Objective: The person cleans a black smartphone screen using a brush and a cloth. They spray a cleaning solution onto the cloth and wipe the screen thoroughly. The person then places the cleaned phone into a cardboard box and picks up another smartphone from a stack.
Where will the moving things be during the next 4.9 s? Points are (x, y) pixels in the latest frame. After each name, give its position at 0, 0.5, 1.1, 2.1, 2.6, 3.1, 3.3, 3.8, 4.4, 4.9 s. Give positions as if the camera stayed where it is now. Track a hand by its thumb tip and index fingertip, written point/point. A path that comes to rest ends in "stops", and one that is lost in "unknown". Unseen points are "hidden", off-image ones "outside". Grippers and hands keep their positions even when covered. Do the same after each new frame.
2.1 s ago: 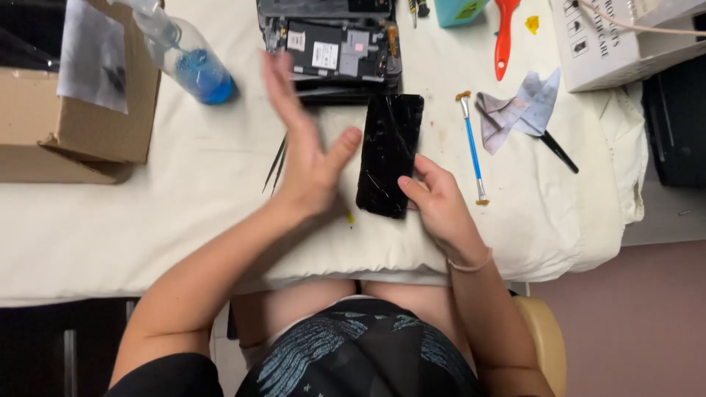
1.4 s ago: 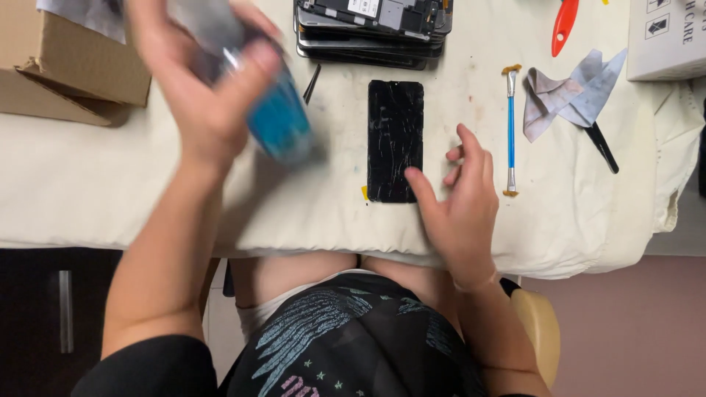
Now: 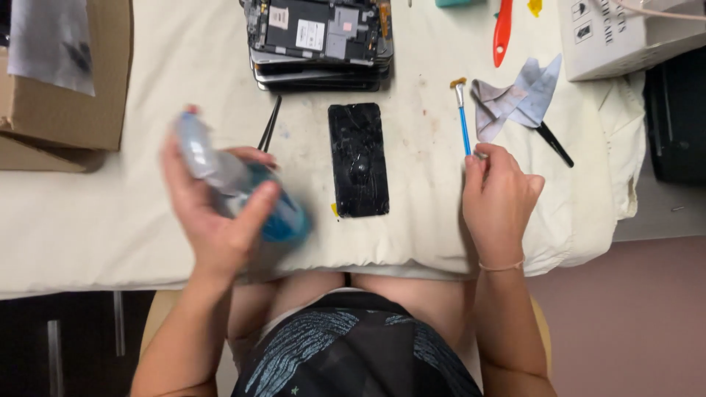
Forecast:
clear spray bottle of blue liquid: (252, 196) (141, 82) (144, 99) stops
blue double-ended brush: (466, 138) (499, 120) (531, 114) (522, 237) (574, 209) (578, 201) (599, 206) (584, 192) (506, 208) (510, 203)
stained square cloth: (492, 107) (492, 107) (491, 109) (456, 170) (459, 184) (463, 188) (458, 177) (461, 190) (442, 151) (444, 161)
left hand: (275, 182)/(202, 118) (189, 64)/(1, 28) (195, 136)/(75, 175) (447, 155)/(473, 156) (445, 158)/(487, 160) (451, 173)/(489, 168) (446, 167)/(483, 168) (448, 175)/(480, 181) (452, 169)/(472, 133) (468, 177)/(482, 138)
right hand: (466, 165)/(469, 159) (492, 146)/(496, 149) (505, 114)/(519, 118) (526, 200)/(478, 198) (588, 191)/(537, 193) (590, 179)/(529, 191) (618, 187)/(551, 193) (596, 165)/(538, 182) (485, 196)/(477, 188) (488, 193)/(492, 198)

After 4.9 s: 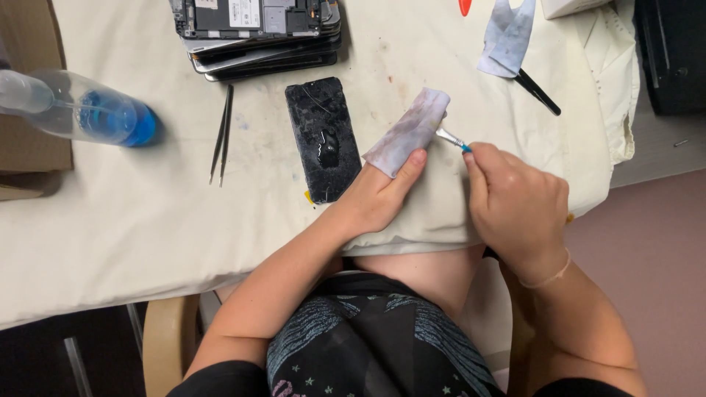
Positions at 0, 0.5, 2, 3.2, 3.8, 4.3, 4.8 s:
blue double-ended brush: (491, 165) (607, 153) (367, 55) (353, 75) (347, 92) (368, 86) (347, 96)
stained square cloth: (408, 131) (464, 124) (426, 124) stops
left hand: (434, 145)/(448, 99) (489, 194)/(452, 93) (321, 193)/(291, 102) (325, 195)/(285, 99) (325, 195)/(285, 98) (325, 195)/(285, 98) (314, 192)/(286, 100)
right hand: (467, 158)/(473, 162) (627, 133)/(598, 114) (338, 71)/(335, 94) (325, 86)/(321, 113) (318, 95)/(310, 113) (333, 97)/(326, 115) (309, 103)/(306, 111)

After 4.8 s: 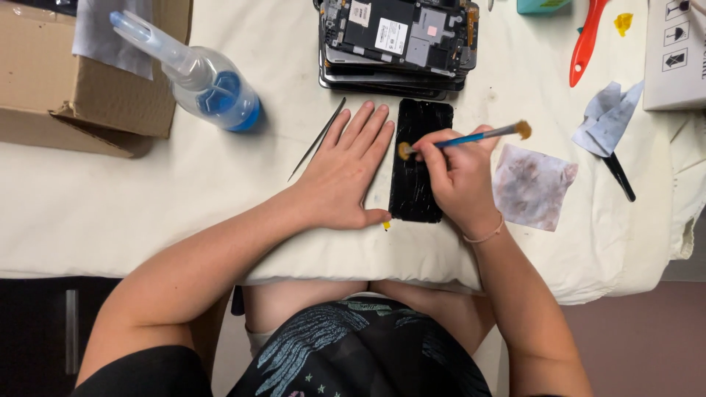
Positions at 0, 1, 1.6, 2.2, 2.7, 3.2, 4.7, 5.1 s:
blue double-ended brush: (463, 140) (490, 125) (499, 151) (491, 183) (457, 177) (452, 171) (489, 205) (487, 216)
right hand: (423, 136)/(415, 142) (447, 126)/(435, 131) (458, 147)/(447, 153) (457, 176)/(445, 189) (428, 170)/(416, 185) (421, 171)/(409, 181) (453, 194)/(438, 207) (457, 201)/(443, 218)

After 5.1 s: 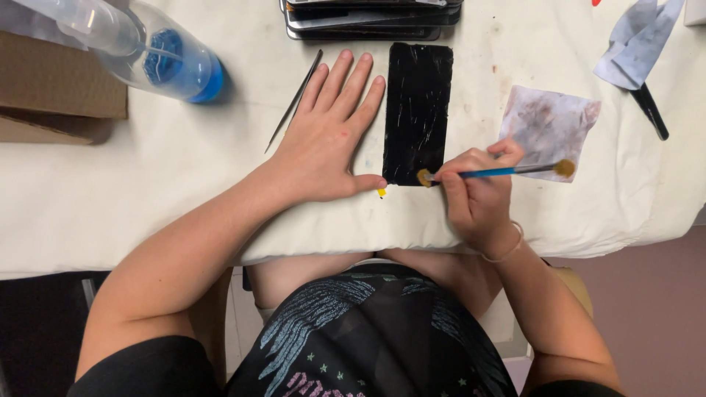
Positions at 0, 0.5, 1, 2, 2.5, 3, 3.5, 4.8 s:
blue double-ended brush: (491, 172) (496, 171) (497, 176) (455, 185) (438, 167) (444, 115) (454, 25) (508, 85)
right hand: (457, 158)/(442, 179) (461, 157)/(442, 174) (461, 165)/(448, 181) (424, 164)/(414, 179) (408, 149)/(397, 163) (413, 112)/(403, 130) (421, 38)/(409, 76) (470, 88)/(456, 124)

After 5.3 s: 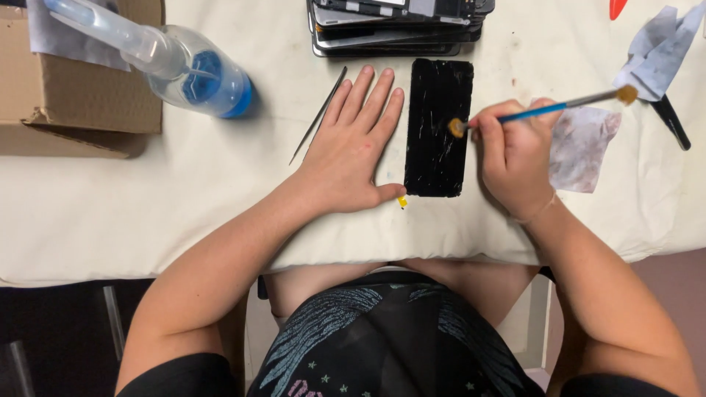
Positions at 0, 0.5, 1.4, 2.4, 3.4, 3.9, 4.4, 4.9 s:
blue double-ended brush: (537, 111) (528, 91) (677, 127) (691, 126) stops
light blue folded cloth: (656, 54) (656, 54) (656, 54) (430, 80) (441, 93) (424, 135) (411, 147) (418, 76)
left hand: (404, 193)/(402, 92) (402, 193)/(409, 96) (398, 190)/(408, 96) (402, 193)/(398, 83) (385, 161)/(408, 97) (380, 125)/(385, 130) (381, 124)/(387, 130) (380, 119)/(389, 128)
right hand: (491, 113)/(472, 133) (490, 88)/(469, 106) (641, 143)/(670, 176) (419, 130)/(416, 81) (436, 135)/(423, 112) (426, 166)/(411, 146) (407, 181)/(398, 157) (410, 103)/(408, 76)

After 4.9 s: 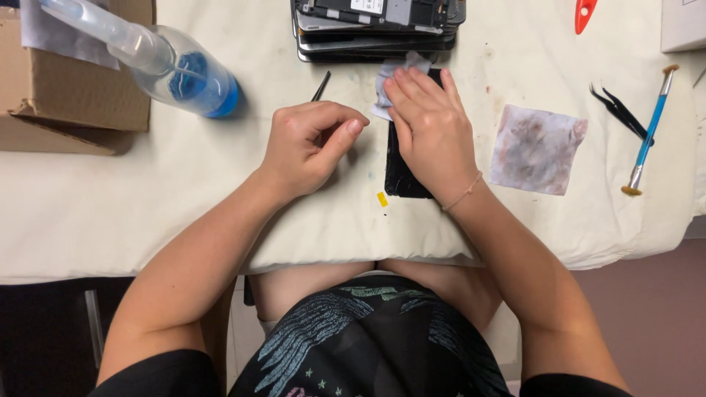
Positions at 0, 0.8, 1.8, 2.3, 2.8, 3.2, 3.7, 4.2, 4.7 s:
clear spray bottle of blue liquid: (176, 68) (176, 68) (176, 68) (176, 68) (176, 68) (176, 75) (177, 72) (339, 184) (341, 186)
light blue folded cloth: (397, 82) (424, 100) (406, 197) (431, 109) (431, 179) (432, 110) (401, 203) (481, 141) (474, 140)
left hand: (358, 119)/(368, 128) (361, 121)/(368, 130) (360, 117)/(367, 127) (358, 118)/(365, 128) (198, 75)/(36, 131) (168, 35)/(47, 10) (224, 48)/(75, 11) (375, 196)/(398, 153) (374, 195)/(396, 160)
right hand: (391, 107)/(388, 83) (419, 113)/(416, 92) (417, 201)/(399, 192) (441, 119)/(422, 105) (452, 186)/(424, 171) (451, 127)/(426, 110) (417, 205)/(389, 194) (481, 146)/(481, 129) (476, 145)/(476, 125)

